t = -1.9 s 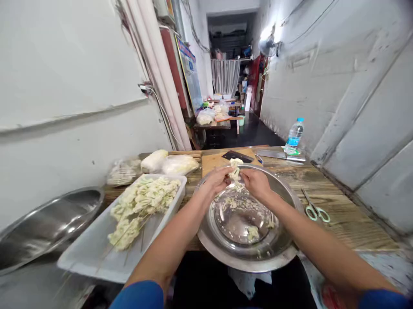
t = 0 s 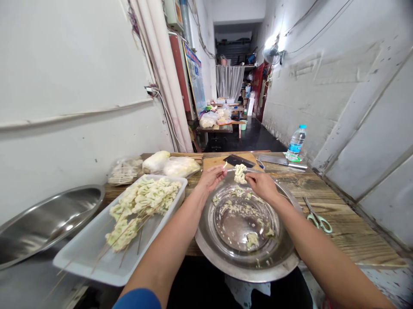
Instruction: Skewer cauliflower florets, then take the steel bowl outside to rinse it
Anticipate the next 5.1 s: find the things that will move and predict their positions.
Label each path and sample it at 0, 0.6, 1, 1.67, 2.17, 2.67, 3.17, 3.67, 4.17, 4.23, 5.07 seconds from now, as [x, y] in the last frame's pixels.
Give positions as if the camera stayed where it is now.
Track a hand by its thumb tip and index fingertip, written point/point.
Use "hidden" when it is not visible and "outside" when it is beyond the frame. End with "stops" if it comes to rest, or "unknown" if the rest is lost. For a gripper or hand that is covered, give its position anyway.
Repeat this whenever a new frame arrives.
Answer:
bamboo skewer with cauliflower: [241, 174] [240, 174] [239, 176] [237, 172] [248, 166] [247, 166] [247, 165] [247, 166] [242, 173] stops
small cauliflower floret: [225, 166] [224, 166] [224, 166] [232, 174] hidden hidden hidden hidden hidden hidden hidden
small cauliflower floret: hidden hidden hidden hidden hidden hidden hidden [243, 198] [227, 167] stops
left hand: [225, 168]/[223, 167] [225, 169]/[222, 167] [226, 169]/[222, 169] [232, 170]/[231, 169] [229, 200]/[229, 198] [239, 197]/[241, 199] [232, 204]/[237, 203] [242, 202]/[242, 199] [229, 170]/[225, 166] [228, 169]/[225, 165] [228, 166]/[224, 166]
right hand: [247, 177]/[244, 180] [247, 178]/[244, 181] [247, 179]/[245, 184] [244, 179]/[241, 182] [254, 172]/[251, 173] [254, 171]/[251, 173] [254, 172]/[250, 173] [254, 172]/[250, 173] [250, 178]/[246, 180] [249, 178]/[246, 181] [249, 178]/[248, 183]

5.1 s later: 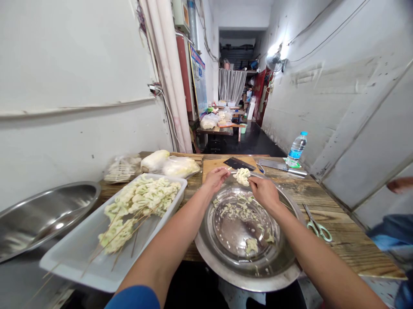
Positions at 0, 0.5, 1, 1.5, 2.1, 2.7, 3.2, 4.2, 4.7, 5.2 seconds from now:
bamboo skewer with cauliflower: [243, 177] [243, 177] [244, 177] [243, 177] [247, 170] [252, 166] [248, 167] [243, 172] stops
small cauliflower floret: [230, 170] [229, 169] [230, 169] [231, 168] [238, 166] hidden hidden hidden hidden hidden
small greenish cauliflower floret: [270, 239] [270, 239] [270, 239] [270, 239] [270, 239] [270, 239] [254, 211] [228, 165] stops
left hand: [230, 169]/[226, 168] [230, 168]/[226, 168] [230, 171]/[229, 169] [232, 170]/[230, 168] [233, 173]/[234, 164] [238, 213]/[241, 206] unknown
right hand: [251, 182]/[249, 187] [252, 183]/[249, 189] [253, 184]/[250, 190] [251, 183]/[248, 188] [254, 177]/[249, 177] [259, 175]/[255, 179] [256, 176]/[251, 178] [250, 178]/[247, 179] stops

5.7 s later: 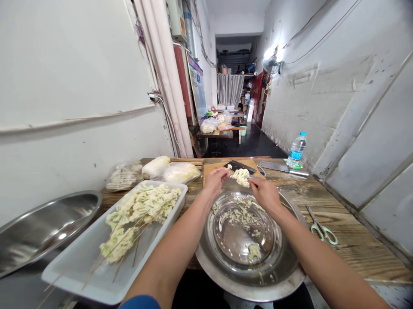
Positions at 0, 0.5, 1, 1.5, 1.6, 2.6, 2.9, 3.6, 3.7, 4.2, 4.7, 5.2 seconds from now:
bamboo skewer with cauliflower: [242, 177] [242, 177] [242, 177] [243, 176] [244, 177] [251, 170] [249, 170] [243, 178] stops
small greenish cauliflower floret: [230, 167] [229, 166] [229, 166] [231, 167] [231, 166] [244, 164] [243, 165] hidden hidden hidden hidden hidden
right hand: [251, 183]/[247, 183] [250, 182]/[246, 183] [250, 182]/[246, 183] [251, 182]/[249, 184] [252, 182]/[249, 185] [259, 177]/[254, 178] [257, 177]/[254, 180] [252, 183]/[250, 187] stops

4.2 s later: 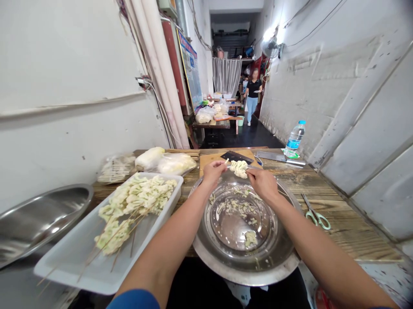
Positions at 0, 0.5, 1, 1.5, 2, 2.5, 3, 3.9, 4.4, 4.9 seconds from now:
bamboo skewer with cauliflower: [239, 168] [240, 168] [240, 169] [240, 167] [248, 160] [245, 162] [240, 166] stops
left hand: [228, 163]/[226, 163] [225, 165]/[225, 163] [227, 165]/[227, 163] [232, 166]/[233, 163] [245, 197]/[255, 192] [252, 208]/[252, 205] [226, 161]/[223, 160] [227, 161]/[226, 161] stops
right hand: [249, 174]/[246, 177] [249, 174]/[246, 178] [250, 174]/[247, 178] [249, 173]/[247, 176] [257, 167]/[253, 167] [255, 168]/[251, 168] [250, 172]/[247, 172] stops

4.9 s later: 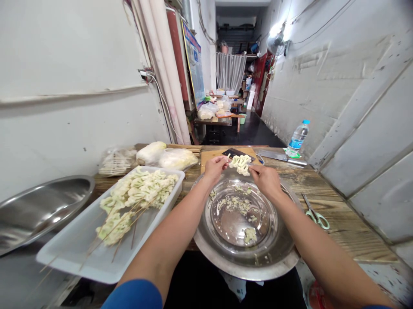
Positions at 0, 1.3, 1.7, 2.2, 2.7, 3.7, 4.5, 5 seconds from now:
bamboo skewer with cauliflower: [241, 163] [252, 154] [250, 156] [247, 158] [239, 163] [240, 163] stops
large cauliflower floret: [250, 235] [250, 235] [253, 232] [235, 167] [226, 157] [228, 154] stops
left hand: [230, 157]/[229, 159] [250, 190]/[247, 190] [250, 228]/[255, 226] [238, 168]/[236, 162] [228, 156]/[226, 154] [228, 155]/[226, 150] [230, 156]/[227, 156] [232, 158]/[228, 157]
right hand: [251, 169]/[247, 170] [260, 163]/[256, 163] [259, 164]/[255, 166] [257, 166]/[253, 168] [250, 169]/[246, 169] [251, 169]/[247, 172] [252, 170]/[249, 174] [253, 170]/[250, 175]

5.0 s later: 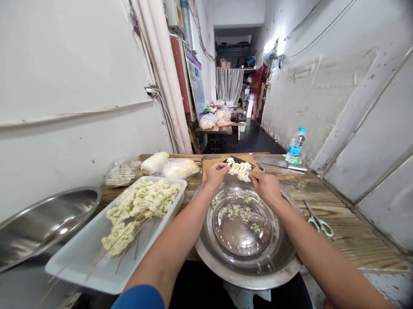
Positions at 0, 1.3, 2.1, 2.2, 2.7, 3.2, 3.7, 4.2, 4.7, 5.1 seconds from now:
bamboo skewer with cauliflower: [241, 170] [235, 169] [238, 171] [238, 169] [249, 161] [246, 164] [239, 172] [238, 171] [235, 171] [234, 171]
large cauliflower floret: [230, 161] [228, 158] [231, 159] [230, 159] [245, 149] [242, 154] [230, 163] [231, 161] [227, 162] [227, 161]
left hand: [232, 166]/[228, 165] [227, 160]/[227, 161] [230, 162]/[230, 163] [230, 161]/[231, 163] [229, 204]/[231, 203] [239, 204]/[238, 201] [225, 164]/[223, 164] [224, 167]/[223, 168] [236, 172]/[233, 172] [237, 170]/[235, 173]
right hand: [252, 177]/[250, 182] [245, 176]/[242, 182] [246, 178]/[246, 187] [246, 177]/[246, 186] [257, 170]/[252, 175] [254, 172]/[250, 177] [249, 177]/[249, 185] [248, 178]/[252, 186] [244, 179]/[241, 183] [240, 180]/[238, 188]

